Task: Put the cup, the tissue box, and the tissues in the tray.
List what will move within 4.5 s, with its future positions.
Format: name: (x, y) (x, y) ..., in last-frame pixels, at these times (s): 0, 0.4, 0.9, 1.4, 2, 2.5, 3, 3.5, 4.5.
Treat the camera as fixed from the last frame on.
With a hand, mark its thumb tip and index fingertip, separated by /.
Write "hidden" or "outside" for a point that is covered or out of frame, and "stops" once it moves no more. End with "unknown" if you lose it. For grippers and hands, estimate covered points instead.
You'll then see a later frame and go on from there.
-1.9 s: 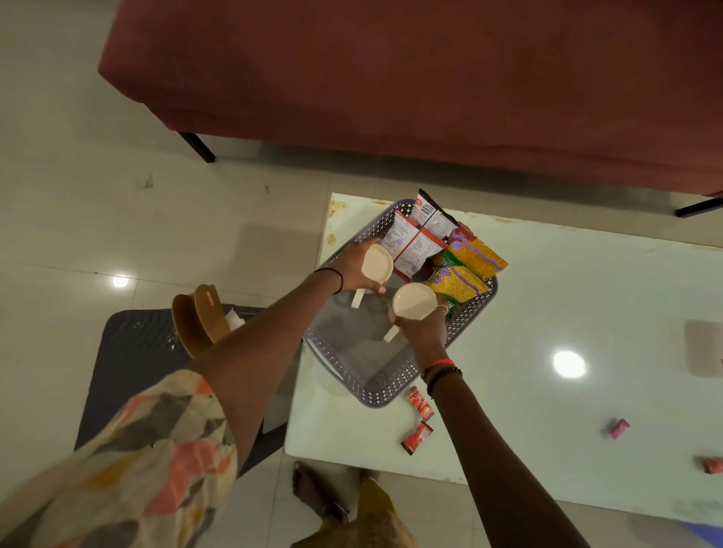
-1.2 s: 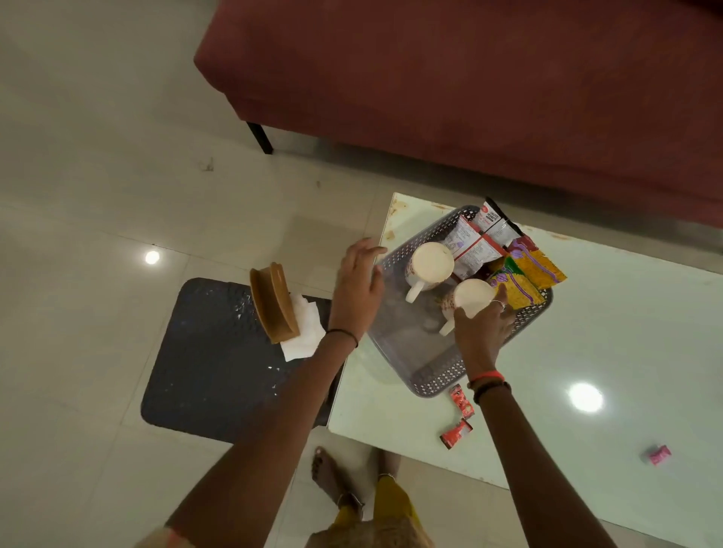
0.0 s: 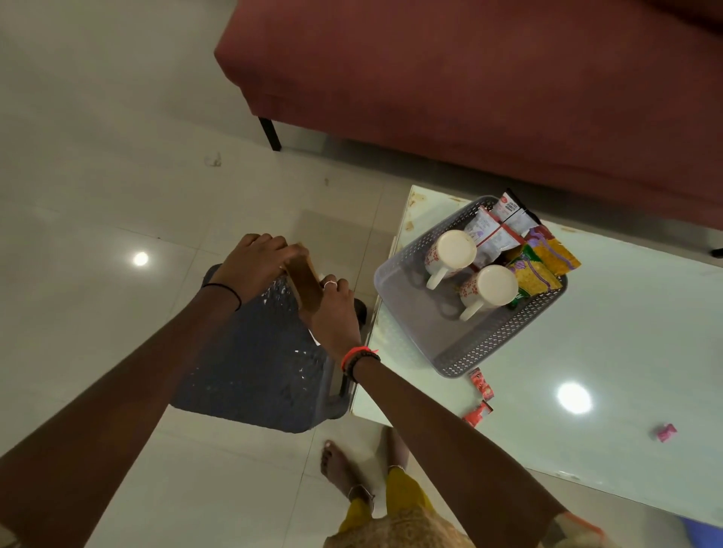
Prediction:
wooden tissue holder: (302, 280) (398, 288) (434, 308) (433, 308) (427, 301) stops
white tissues: (315, 338) (315, 338) (315, 338) (315, 338) (315, 338) (324, 303) (354, 293) (412, 305) (426, 309)
left hand: (276, 267)/(300, 248) (378, 268)/(397, 250) (415, 300)/(429, 281) (413, 295)/(431, 277) (302, 313)/(295, 307) (321, 312)/(315, 323) (343, 299)/(334, 285) (404, 306)/(398, 281) (403, 288)/(416, 285)
right hand: (302, 306)/(323, 281) (401, 310)/(414, 289) (448, 331)/(448, 314) (440, 330)/(446, 315) (385, 299)/(384, 294) (330, 310)/(345, 291) (352, 304)/(352, 296) (420, 317)/(424, 312) (446, 330)/(444, 323)

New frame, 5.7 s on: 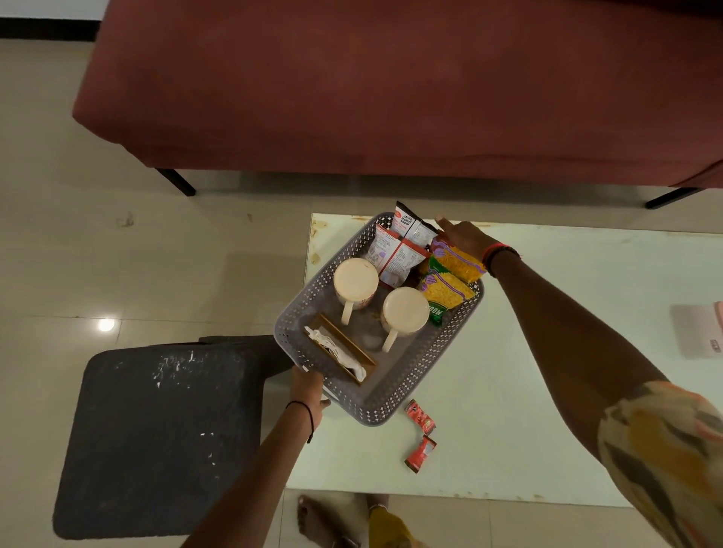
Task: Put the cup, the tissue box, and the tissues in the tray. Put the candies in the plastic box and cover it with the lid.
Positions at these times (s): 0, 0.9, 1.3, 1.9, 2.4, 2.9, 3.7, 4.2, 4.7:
cream patterned mug: (356, 282) (355, 288) (358, 300) (397, 343) (537, 384) (648, 351) (609, 298) (591, 292) (591, 292)
cream patterned mug: (404, 312) (399, 327) (398, 359) (444, 441) (578, 499) (682, 443) (627, 358) (616, 348) (616, 348)
wooden tissue holder: (341, 348) (329, 352) (308, 364) (312, 421) (427, 451) (547, 401) (542, 332) (528, 325) (528, 325)
white tissues: (336, 353) (319, 355) (298, 366) (296, 424) (421, 461) (558, 406) (552, 331) (539, 323) (539, 323)
gray plastic tray: (378, 319) (374, 330) (372, 352) (410, 421) (541, 471) (650, 420) (610, 342) (591, 332) (589, 331)
left hand: (323, 368)/(316, 360) (296, 359)/(291, 348) (260, 390)/(269, 376) (243, 434)/(245, 457) (368, 460)/(382, 485) (517, 397)/(514, 393) (523, 326)/(531, 324) (507, 320)/(513, 318) (535, 348)/(513, 334)
right hand: (437, 218)/(442, 253) (452, 235)/(455, 266) (482, 268)/(482, 301) (594, 316)/(571, 351) outside outside outside/(722, 335) (712, 304)/(708, 328) outside

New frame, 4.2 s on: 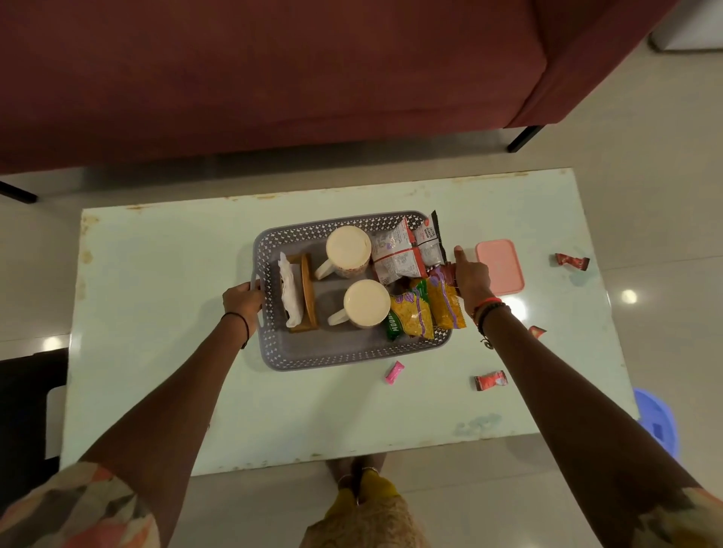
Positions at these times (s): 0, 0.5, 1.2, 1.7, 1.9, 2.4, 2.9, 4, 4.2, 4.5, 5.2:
pink plastic lid: (500, 267) (500, 267) (500, 267) (496, 264) (497, 263) (499, 263) (500, 260) (520, 222) stops
clear plastic box: (496, 272) (496, 272) (496, 272) (496, 272) (495, 272) (500, 268) (490, 266) (515, 266) stops
red wrapped candy: (490, 381) (490, 381) (490, 381) (490, 381) (490, 381) (490, 381) (490, 381) (490, 381) (490, 381) (491, 371) (497, 276)
red wrapped candy: (537, 331) (537, 331) (537, 331) (537, 331) (537, 331) (537, 331) (537, 331) (537, 331) (537, 331) (518, 348) (514, 368)
left hand: (266, 291)/(270, 289) (250, 318)/(242, 307) (477, 332)/(478, 325) (477, 281)/(474, 290) (474, 272)/(493, 281) (473, 271)/(489, 285) (481, 290)/(479, 292) (487, 343)/(478, 340) (504, 370)/(485, 354) (495, 379)/(487, 361) (520, 282)/(499, 282)
right hand: (456, 246)/(449, 270) (480, 276)/(470, 293) (540, 323)/(533, 319) (503, 296)/(504, 283) (504, 288)/(501, 281) (495, 275)/(491, 277) (503, 281)/(504, 278) (574, 259)/(561, 257) (572, 306)/(563, 303) (524, 330)/(539, 327) (516, 356)/(521, 352)

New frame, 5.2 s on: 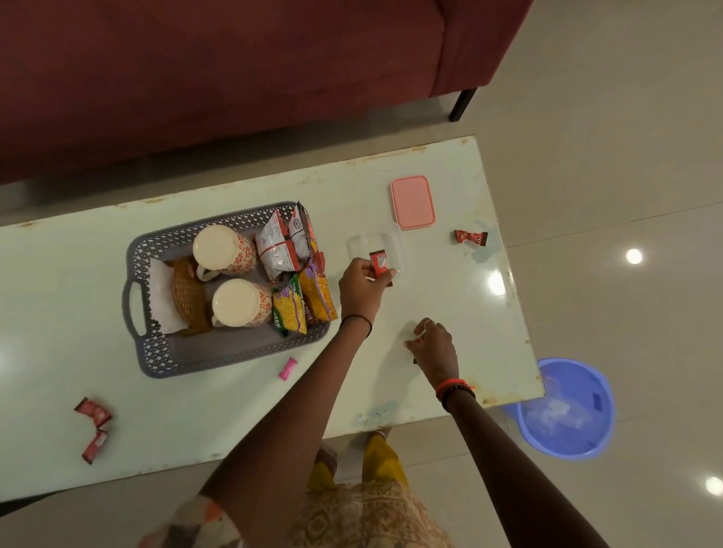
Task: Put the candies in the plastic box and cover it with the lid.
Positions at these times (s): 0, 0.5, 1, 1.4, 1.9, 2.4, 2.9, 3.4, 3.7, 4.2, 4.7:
pink wrapped candy: (288, 367) (288, 367) (288, 367) (288, 367) (327, 370) (395, 252) (393, 266) stops
red wrapped candy: (416, 355) (427, 289) (390, 254) (387, 249) stops
red wrapped candy: (471, 237) (471, 237) (471, 237) (471, 237) (470, 238) (469, 239) (454, 242) (391, 237) stops
left hand: (394, 269)/(376, 270) (388, 275)/(371, 273) (357, 342)/(355, 342) (289, 379)/(277, 369) (329, 375)/(322, 372) (393, 259)/(384, 254) (393, 273)/(380, 258) (372, 306)/(359, 294) (257, 348)/(251, 337) (90, 468)/(81, 451) (97, 445)/(96, 439)
right hand: (410, 344)/(417, 339) (425, 279)/(431, 279) (381, 242)/(389, 240) (405, 235)/(408, 239) (452, 244)/(447, 245) (490, 255)/(480, 231) (464, 245)/(463, 240) (399, 245)/(394, 228) (345, 258)/(334, 243) (100, 381)/(90, 370) (100, 406)/(78, 407)

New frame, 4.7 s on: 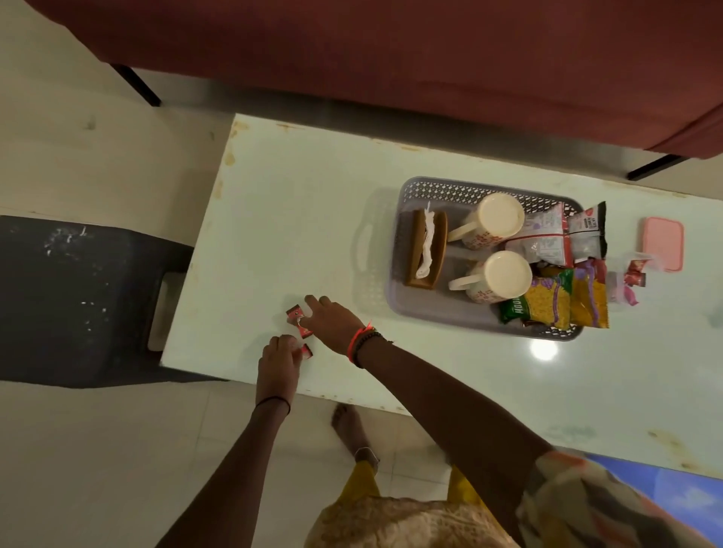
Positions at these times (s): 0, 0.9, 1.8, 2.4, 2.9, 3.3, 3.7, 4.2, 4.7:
pink plastic lid: (663, 243) (663, 243) (663, 243) (663, 243) (661, 243) (667, 239) (658, 266) (647, 279) (632, 287)
clear plastic box: (630, 279) (630, 279) (630, 279) (632, 283) (621, 284) (622, 285) (617, 286) (621, 286) (622, 292)
red wrapped candy: (299, 320) (436, 343) (647, 283) hidden hidden hidden hidden hidden hidden
red wrapped candy: (304, 353) (373, 277) (667, 259) hidden hidden hidden hidden hidden hidden
left hand: (299, 353)/(295, 347) (376, 268)/(369, 269) (664, 257)/(659, 256) (632, 266)/(619, 258) (618, 277)/(603, 272) (615, 277)/(603, 274) (613, 282)/(606, 265) (616, 272)/(612, 256) (620, 273)/(611, 256)
right hand: (325, 318)/(297, 311) (442, 325)/(450, 329) (674, 282)/(663, 282) (722, 283)/(706, 277) (660, 256)/(697, 249) (678, 255)/(685, 254) (659, 284)/(672, 258) (638, 300)/(649, 264) (672, 301)/(661, 274)

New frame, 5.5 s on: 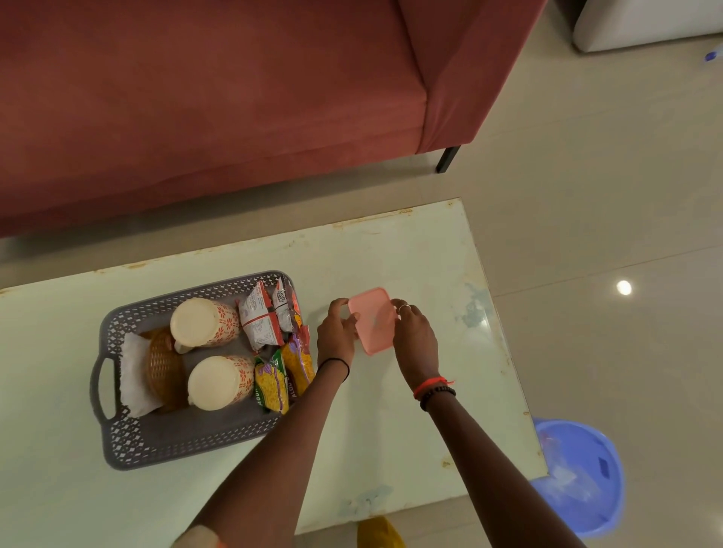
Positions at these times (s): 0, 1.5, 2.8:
pink plastic lid: (373, 321) (379, 318) (340, 333)
clear plastic box: (372, 328) (376, 324) (339, 339)
left hand: (355, 315)/(350, 303) (365, 343)/(366, 303) (284, 269)/(272, 244)
right hand: (406, 324)/(394, 304) (390, 299)/(386, 295) (370, 349)/(364, 328)

